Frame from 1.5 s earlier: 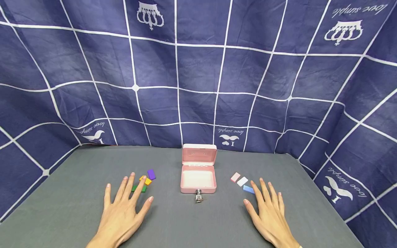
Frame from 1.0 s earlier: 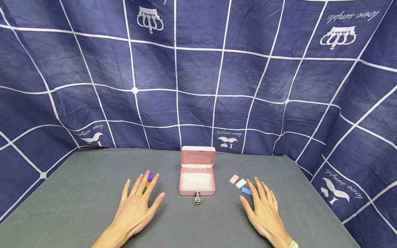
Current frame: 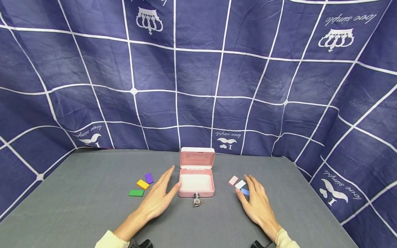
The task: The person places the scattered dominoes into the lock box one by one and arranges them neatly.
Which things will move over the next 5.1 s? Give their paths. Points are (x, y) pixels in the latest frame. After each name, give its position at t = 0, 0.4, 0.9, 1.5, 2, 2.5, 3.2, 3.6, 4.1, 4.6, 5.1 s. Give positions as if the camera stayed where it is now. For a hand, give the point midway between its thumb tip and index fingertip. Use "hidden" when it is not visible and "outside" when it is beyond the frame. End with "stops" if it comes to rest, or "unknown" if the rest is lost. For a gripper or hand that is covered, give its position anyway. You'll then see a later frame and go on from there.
light blue domino: (246, 192) (246, 192) (246, 192) (246, 192) (246, 192) (246, 192) (247, 189) (244, 191) (243, 189) (243, 186) (245, 182)
left hand: (174, 176) (179, 177) (183, 177) stops
right hand: (241, 185) (240, 183) (238, 181) (237, 178) (235, 184) (241, 190) (243, 191) (241, 194) (241, 193) (242, 189) (243, 185)

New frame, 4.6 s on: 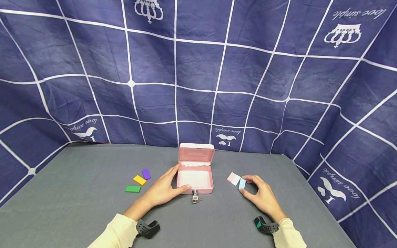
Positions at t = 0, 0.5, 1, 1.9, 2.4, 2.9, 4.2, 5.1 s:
light blue domino: (242, 184) (244, 179) (241, 178) (228, 170) (219, 169) (209, 168) (186, 173) (179, 176)
right hand: (241, 186) (242, 182) (239, 180) (225, 173) (217, 171) (206, 171) (183, 177) (176, 179)

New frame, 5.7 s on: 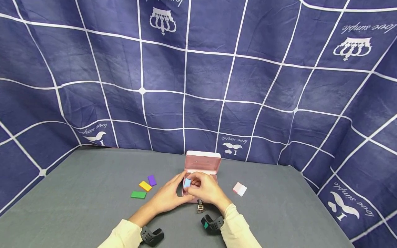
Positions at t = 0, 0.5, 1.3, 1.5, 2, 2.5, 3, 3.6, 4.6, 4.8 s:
right hand: (184, 187) (181, 190) (181, 190) (181, 190) (181, 189) (183, 185) (184, 182) (188, 181) (198, 176) (200, 175)

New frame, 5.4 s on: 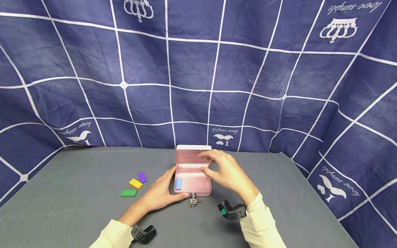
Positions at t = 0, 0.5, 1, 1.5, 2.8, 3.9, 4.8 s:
right hand: (198, 165) (206, 162) (210, 164) (214, 165) (224, 171) (228, 181) (228, 181)

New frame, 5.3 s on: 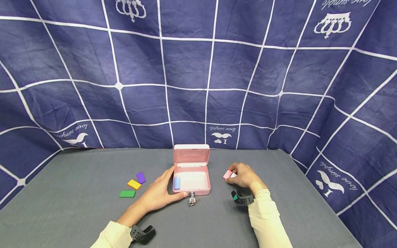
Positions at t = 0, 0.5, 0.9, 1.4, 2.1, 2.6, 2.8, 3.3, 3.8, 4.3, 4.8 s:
pink domino: (228, 175) (227, 175) (224, 175) (222, 175) (220, 172) (218, 170) (218, 169) (216, 170) (215, 170) (213, 171) (212, 171)
right hand: (226, 179) (225, 179) (224, 179) (220, 179) (218, 175) (216, 172) (216, 172) (214, 172) (213, 173) stops

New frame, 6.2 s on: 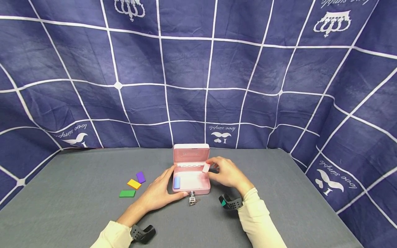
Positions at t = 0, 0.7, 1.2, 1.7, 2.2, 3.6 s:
pink domino: (206, 168) (198, 170) (193, 175) (190, 179) (188, 181) (186, 181)
right hand: (204, 170) (196, 172) (191, 176) (188, 182) (186, 184) (182, 184)

